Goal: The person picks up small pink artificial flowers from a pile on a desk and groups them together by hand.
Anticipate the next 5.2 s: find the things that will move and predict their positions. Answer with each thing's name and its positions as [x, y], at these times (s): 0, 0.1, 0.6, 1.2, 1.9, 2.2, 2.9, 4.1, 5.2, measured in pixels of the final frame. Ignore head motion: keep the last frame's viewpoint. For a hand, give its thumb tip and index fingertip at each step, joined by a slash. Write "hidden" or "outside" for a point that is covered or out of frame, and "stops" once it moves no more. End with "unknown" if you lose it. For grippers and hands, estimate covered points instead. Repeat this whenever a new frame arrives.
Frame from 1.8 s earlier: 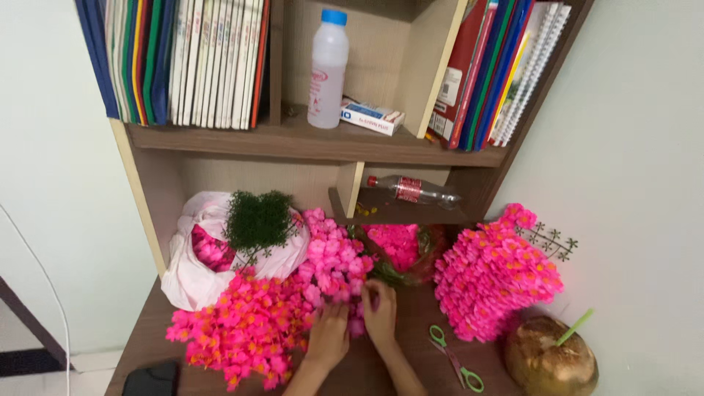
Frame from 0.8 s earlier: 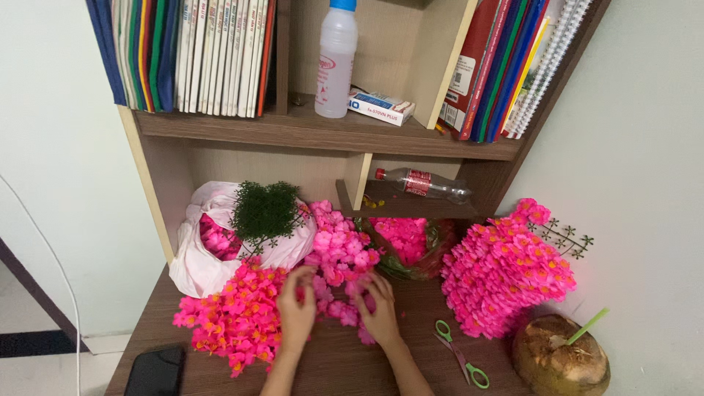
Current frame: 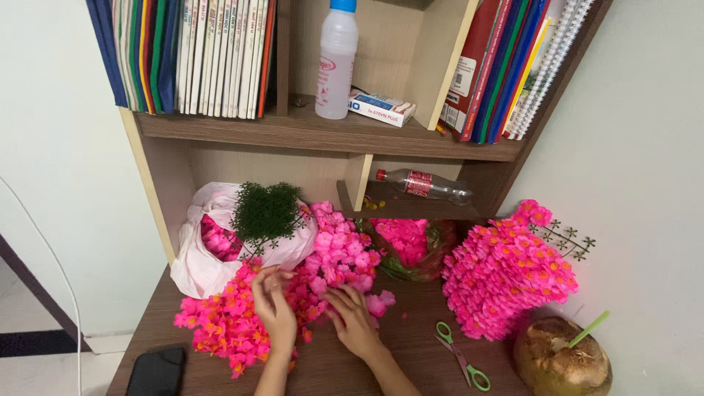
small pink artificial flower: hidden hidden hidden [368, 292] [363, 294] [349, 297] [342, 300] [354, 295] [338, 305]
left hand: [272, 279]/[276, 271] [275, 279]/[279, 271] [313, 290]/[313, 272] [337, 318]/[338, 314] [333, 310]/[340, 312] [331, 302]/[333, 299] [337, 303]/[344, 294] [327, 326]/[335, 305] [325, 292]/[336, 290]
right hand: [327, 310]/[321, 295] [324, 317]/[318, 300] [345, 304]/[348, 299] [369, 291]/[370, 286] [359, 297]/[363, 291] [350, 303]/[351, 294] [347, 309]/[346, 304] [357, 303]/[353, 292] [346, 310]/[342, 303]

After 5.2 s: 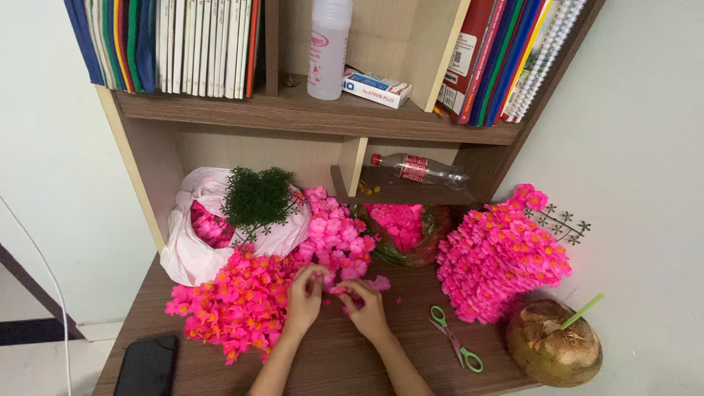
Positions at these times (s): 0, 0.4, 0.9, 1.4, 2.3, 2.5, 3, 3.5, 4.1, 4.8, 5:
small pink artificial flower: [333, 289] [330, 278] [326, 263] [329, 275] [331, 275] [333, 274] [335, 286] [350, 271] [366, 254] [356, 260] [354, 260]
left hand: [319, 276]/[331, 274] [318, 280]/[327, 256] [311, 268]/[314, 251] [320, 279]/[332, 265] [332, 286]/[336, 266] [333, 288]/[338, 266] [305, 268]/[298, 241] [289, 256]/[284, 241] [333, 296]/[347, 287] [328, 309]/[347, 292] [325, 308]/[343, 295]
right hand: [341, 294]/[337, 287] [353, 262]/[346, 255] [340, 275]/[335, 270] [334, 279]/[331, 273] [336, 280]/[335, 274] [334, 276]/[337, 261] [339, 289]/[331, 286] [321, 295]/[303, 287] [365, 259]/[363, 250] [356, 266]/[352, 256] [356, 267]/[350, 257]

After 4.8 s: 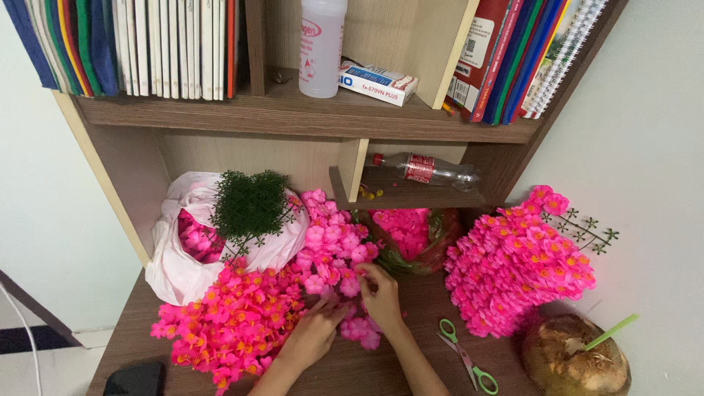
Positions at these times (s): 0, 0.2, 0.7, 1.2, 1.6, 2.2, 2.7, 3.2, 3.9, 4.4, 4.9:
small pink artificial flower: [360, 272] [358, 272] [353, 276] [336, 280] [331, 286] [332, 287] [331, 285] [330, 283] [332, 282] [336, 287] [339, 284]
left hand: [330, 325]/[351, 307] [327, 323]/[346, 310] [330, 325]/[348, 318] [313, 293]/[319, 269] [320, 298]/[332, 280] [330, 301]/[337, 280] [327, 298]/[334, 276] [326, 295]/[331, 278] [322, 296]/[333, 277] [332, 300]/[338, 279] [333, 304]/[339, 275]
right hand: [361, 278]/[356, 268] [360, 279]/[353, 268] [358, 285]/[349, 271] [342, 292]/[338, 282] [338, 294]/[333, 290] [338, 290]/[332, 272] [340, 290]/[335, 273] [338, 292]/[334, 279] [339, 290]/[331, 287] [340, 291]/[343, 272] [343, 287]/[341, 274]

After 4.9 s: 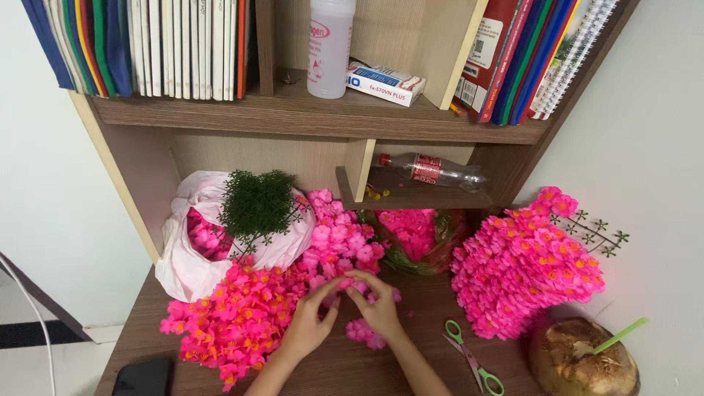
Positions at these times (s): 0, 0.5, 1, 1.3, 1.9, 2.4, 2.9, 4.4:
left hand: [338, 304]/[344, 275] [331, 301]/[340, 276] [334, 305]/[343, 280] [332, 304]/[342, 281] [321, 315]/[337, 303] [318, 290]/[324, 274] [332, 295]/[338, 283] [300, 277]/[295, 256]
right hand: [348, 287]/[346, 274] [345, 289]/[343, 280] [345, 289]/[346, 269] [346, 290]/[343, 282] [348, 288]/[345, 279] [343, 291]/[338, 287] [341, 294]/[340, 289] [343, 286]/[344, 260]

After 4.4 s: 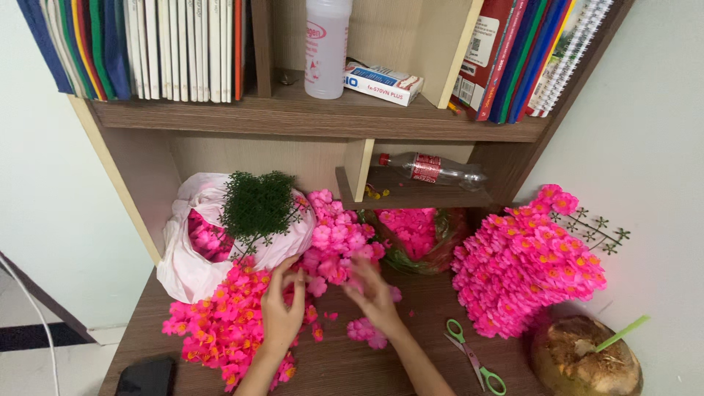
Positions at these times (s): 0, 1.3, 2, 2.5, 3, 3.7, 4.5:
small pink artificial flower: hidden hidden hidden [337, 184] [323, 175] hidden hidden
left hand: [300, 278]/[296, 257] [295, 276]/[295, 259] [293, 275]/[293, 262] [295, 282]/[295, 269] [286, 281]/[288, 269] [256, 279]/[262, 263] [322, 302]/[324, 282]
right hand: [344, 286]/[344, 261] [320, 286]/[348, 247] [358, 255]/[352, 246] [333, 187]/[327, 185] [317, 183]/[315, 167] [347, 283]/[340, 271] [348, 294]/[343, 288]

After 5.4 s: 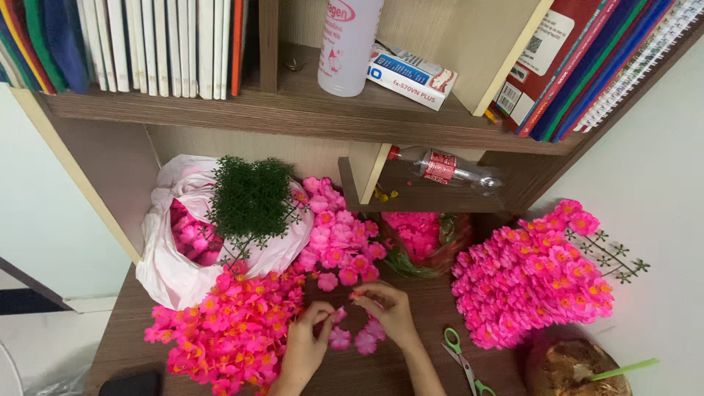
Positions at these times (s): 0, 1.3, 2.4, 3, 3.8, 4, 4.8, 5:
small pink artificial flower: [354, 296] [338, 309] [346, 299] [342, 307] [353, 293] [355, 291] [339, 310] [339, 310]
light pink flower petal piece: [340, 339] [340, 339] [340, 339] [340, 339] hidden hidden [334, 315] [335, 315]
left hand: [334, 317]/[334, 315] [333, 313]/[339, 306] [342, 322]/[335, 294] [344, 324]/[342, 296] [330, 350]/[355, 337] [337, 337]/[351, 330] [331, 311]/[337, 304] [332, 314]/[338, 306]
right hand: [357, 298]/[355, 292] [340, 318]/[339, 316] [353, 305]/[345, 289] [346, 308]/[343, 302] [357, 295]/[352, 287] [356, 297]/[356, 285] [341, 314]/[341, 315] [341, 313]/[342, 313]

